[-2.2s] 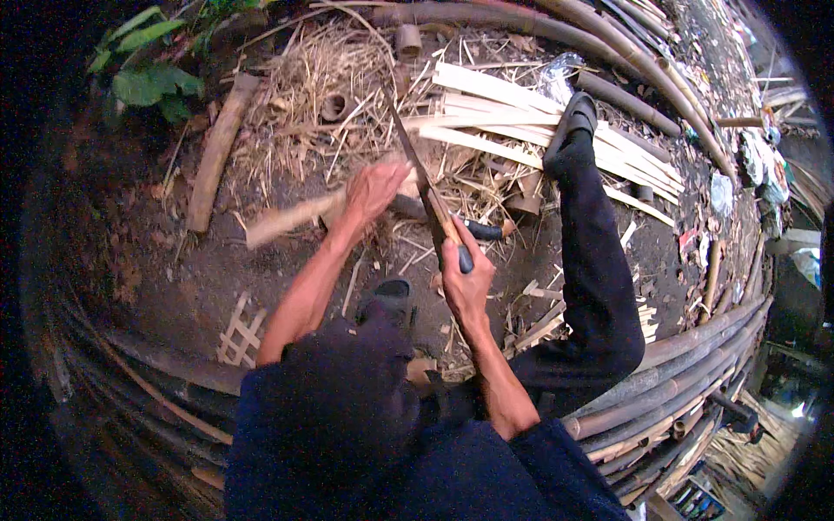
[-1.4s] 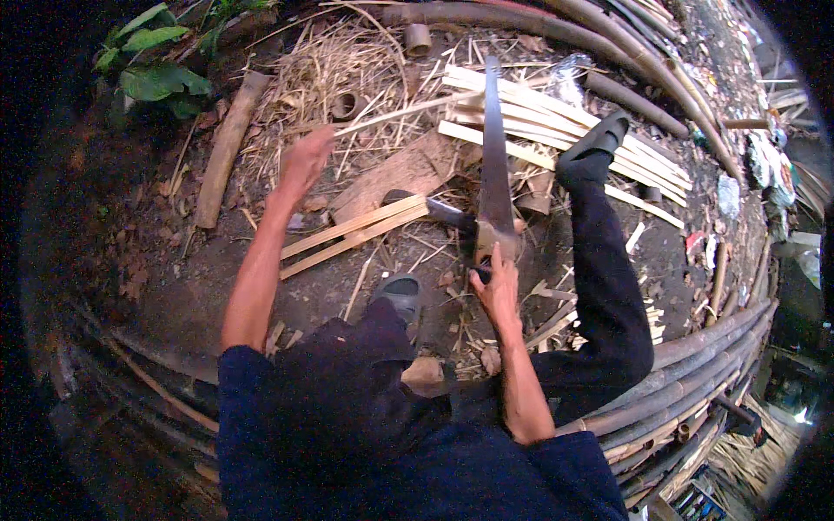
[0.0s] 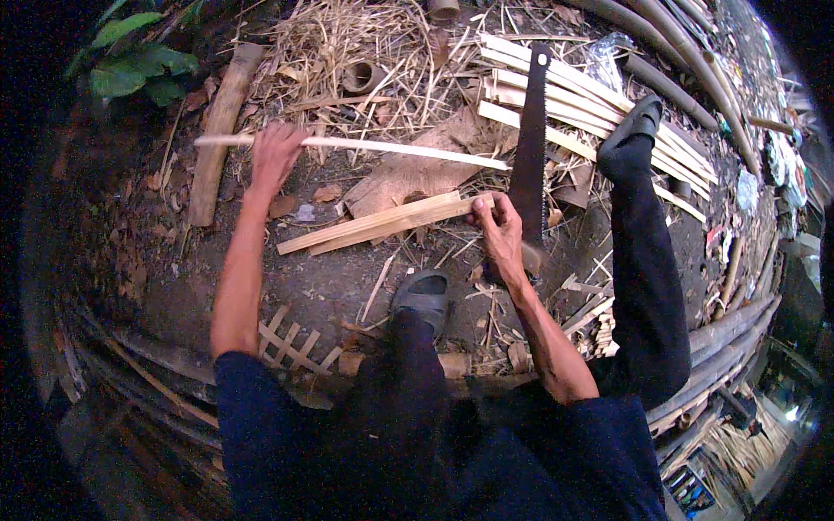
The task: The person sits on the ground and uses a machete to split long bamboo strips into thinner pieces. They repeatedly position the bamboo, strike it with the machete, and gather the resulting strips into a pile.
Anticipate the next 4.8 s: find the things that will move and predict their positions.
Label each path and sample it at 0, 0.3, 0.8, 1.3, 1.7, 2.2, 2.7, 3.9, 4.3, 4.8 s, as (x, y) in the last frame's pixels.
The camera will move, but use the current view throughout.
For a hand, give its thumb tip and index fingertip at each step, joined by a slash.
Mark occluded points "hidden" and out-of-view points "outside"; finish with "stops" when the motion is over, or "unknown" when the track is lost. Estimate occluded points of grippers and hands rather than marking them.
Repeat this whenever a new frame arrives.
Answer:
hand saw with wooden handle: (528, 176) (528, 176) (528, 176) (528, 176) (528, 176) (528, 176) (528, 176) (528, 176) (528, 176) (527, 205)
short flat bamboo strip: (394, 227) (414, 219) (479, 155) (474, 148) (467, 147) (488, 140) (487, 132) (485, 133) (461, 126) (461, 126)
pale flat bamboo strip: (365, 145) (393, 119) (461, 137) (460, 134) (450, 144) (414, 156) (416, 155) (410, 156) (404, 109) (408, 67)
left hand: (294, 153)/(301, 137) (310, 212)/(304, 193) (381, 182)/(376, 160) (356, 189)/(353, 168) (360, 196)/(356, 172) (392, 207)/(362, 170) (386, 184)/(366, 174) (380, 176)/(365, 176) (321, 161)/(314, 167) (318, 136)/(311, 141)
right hand: (480, 204)/(479, 201) (511, 177)/(512, 165) (586, 122)/(584, 115) (588, 101)/(587, 97) (585, 99)/(581, 94) (585, 99)/(583, 103) (585, 105)/(581, 103) (587, 98)/(586, 97) (568, 193)/(573, 184) (493, 284)/(500, 268)

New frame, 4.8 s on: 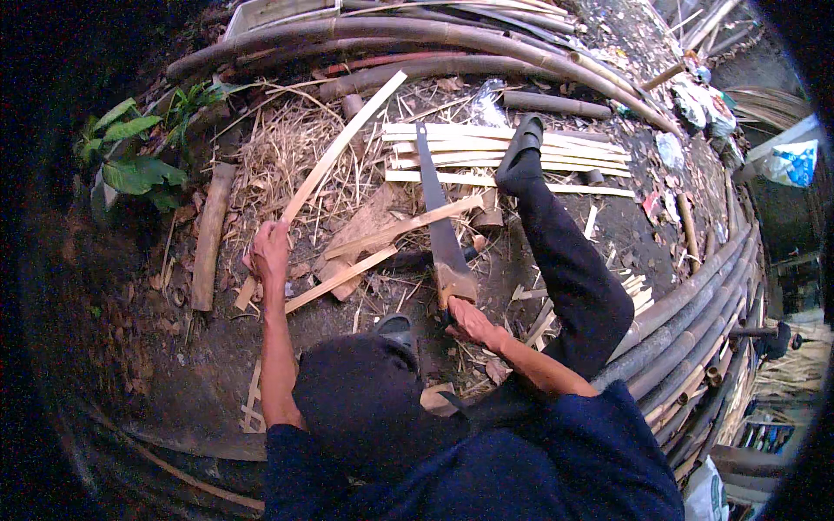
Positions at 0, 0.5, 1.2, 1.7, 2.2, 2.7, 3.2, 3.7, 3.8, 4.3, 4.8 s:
hand saw with wooden handle: (442, 234) (511, 200) (373, 226) (389, 249) (370, 221) (372, 201) (511, 143) (608, 135) (632, 133) (565, 290) (543, 253)
pale flat bamboo strip: (326, 159) (379, 194) (365, 202) (367, 199) (363, 189) (370, 180) (403, 171) (342, 270) (352, 266) (353, 268) (363, 255)
left hand: (283, 221)/(279, 228) (355, 206)/(345, 209) (345, 209)/(344, 213) (346, 208)/(342, 215) (345, 200)/(340, 210) (353, 221)/(347, 212) (367, 189)/(369, 183) (302, 311)/(294, 295) (309, 311)/(302, 294) (300, 305)/(293, 285) (381, 224)/(382, 205)
right hand: (449, 315)/(450, 301) (517, 319)/(536, 294) (403, 264)/(406, 244) (438, 294)/(436, 273) (406, 265)/(409, 244) (395, 230)/(401, 210) (588, 231)/(567, 220) (683, 260)/(653, 270) (703, 250)/(677, 256) (545, 291)/(567, 276) (411, 275)/(400, 256)

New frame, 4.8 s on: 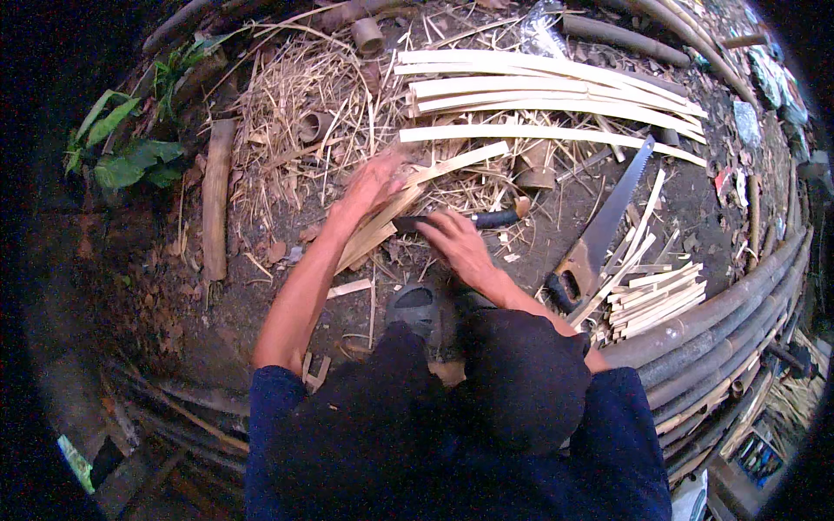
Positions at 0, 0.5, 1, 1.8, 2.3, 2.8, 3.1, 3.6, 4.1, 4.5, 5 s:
pale flat bamboo strip: (378, 221) (372, 239) (431, 226) (428, 237) (432, 241) (429, 238) (434, 252) (429, 250) (398, 180) (411, 175) (395, 192)
long pale bamboo strip: hidden hidden hidden hidden (571, 97) (576, 102) (565, 135) (473, 155) (454, 167) (476, 160) (465, 177)
left hand: (403, 178)/(405, 155) (389, 202)/(390, 186) (434, 120)/(433, 92) (435, 107)/(435, 95) (444, 105)/(448, 86) (464, 93)/(447, 93) (410, 176)/(397, 179) (329, 215)/(333, 224) (316, 230)/(317, 217) (308, 218)/(314, 217) (305, 232)/(314, 225)
right hand: (437, 245)/(424, 223) (434, 248)/(427, 240) (496, 219)/(499, 213) (490, 237)/(486, 234) (491, 243)/(486, 241) (502, 238)/(496, 235) (536, 223)/(532, 216) (527, 197)/(525, 192) (510, 151)/(511, 148) (525, 148)/(527, 145) (516, 153)/(521, 150)

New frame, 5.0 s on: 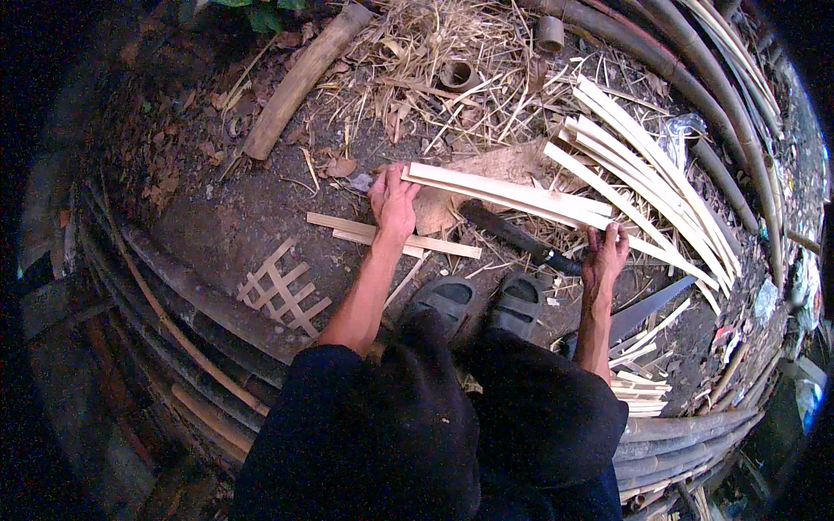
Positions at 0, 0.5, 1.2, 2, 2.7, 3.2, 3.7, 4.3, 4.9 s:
hand saw with wooden handle: (636, 317) (636, 317) (636, 317) (636, 317) (624, 317) (689, 401) (657, 265) (539, 217) (546, 213)
pale flat bamboo strip: (511, 190) (509, 195) (494, 201) (462, 177) (428, 155) (404, 136) (400, 141) (408, 148) (409, 144)
long pale bamboo strip: (573, 219) (580, 221) (605, 237) (666, 250) (606, 169) (574, 149) (549, 145) (548, 158) (548, 156)
left hand: (393, 166)/(404, 165) (407, 171)/(410, 163) (398, 169)/(378, 151) (585, 246)/(578, 226) (532, 163)/(523, 152) (503, 144)/(494, 131) (501, 141)/(500, 140) (504, 161)/(501, 149) (501, 161)/(499, 148)
right hand: (616, 225)/(617, 223) (606, 229)/(611, 227) (577, 226)/(566, 228) (562, 238)/(558, 236) (553, 351)/(573, 341) (644, 449)/(645, 445) (623, 392)/(636, 377) (537, 288)/(553, 264) (547, 278)/(559, 255)

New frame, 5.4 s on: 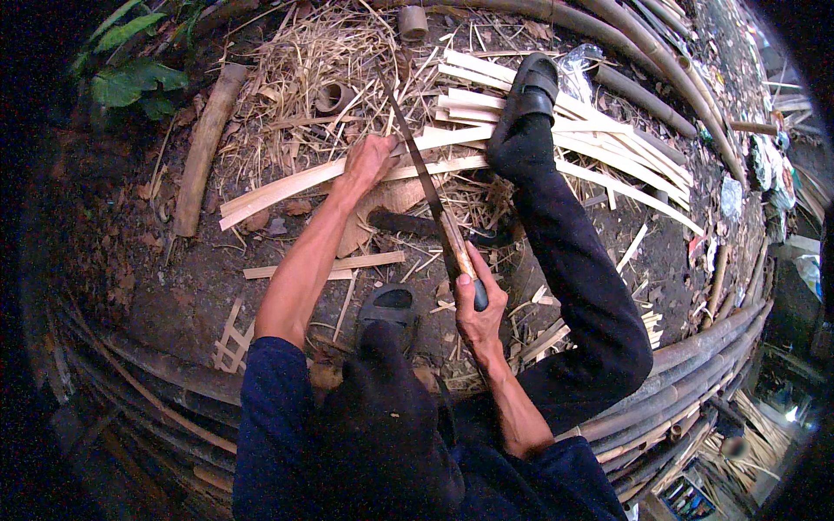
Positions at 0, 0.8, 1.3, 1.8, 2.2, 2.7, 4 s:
hand saw with wooden handle: (438, 211) (442, 239) (422, 194) (651, 197) (701, 302) (558, 279) (558, 279)
pale flat bamboo strip: (302, 180) (298, 183) (303, 193) (321, 210) stops
long pale bamboo strip: (440, 139) (435, 141) (431, 145) (467, 137) (504, 123) (366, 150) (359, 225)
left hand: (394, 160)/(388, 150) (389, 160)/(388, 148) (408, 161)/(408, 151) (426, 179)/(414, 166) (418, 128)/(420, 111) (244, 210)/(245, 202) (248, 229)/(252, 224)
right hand: (461, 274)/(472, 245) (462, 297)/(474, 266) (455, 245)/(464, 220) (682, 346)/(676, 306) (693, 397)/(696, 375) (482, 276)/(487, 258) (387, 234)/(374, 216)

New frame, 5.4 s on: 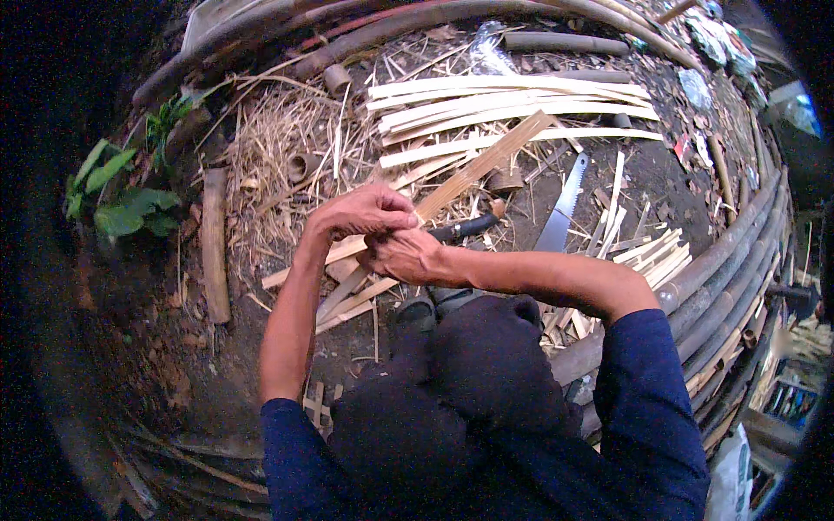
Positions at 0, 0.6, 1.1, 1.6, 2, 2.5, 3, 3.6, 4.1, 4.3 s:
hand saw with wooden handle: (556, 228) (556, 228) (556, 228) (556, 228) (558, 248) (545, 236) (463, 256) (454, 248) (501, 295) (458, 243)
long pale bamboo strip: (450, 190) (395, 160) (324, 112) (366, 178) (406, 187) (409, 180) (413, 182) (411, 179) (408, 183) (397, 171)
left hand: (410, 223)/(401, 227) (391, 181)/(392, 187) (335, 147)/(328, 156) (367, 177)/(360, 174) (406, 192)/(397, 185) (410, 189)/(400, 189) (399, 188)/(403, 191) (396, 189)/(397, 192) (395, 192)/(395, 197) (405, 199)/(406, 205)
right hand: (376, 266)/(372, 258) (374, 230)/(380, 242) (462, 263)/(464, 245) (519, 326)/(520, 304) (519, 314)/(527, 297) (556, 319)/(566, 299) (495, 309)/(494, 271) (502, 315)/(499, 278) (528, 341)/(526, 307) (495, 290)/(491, 258)

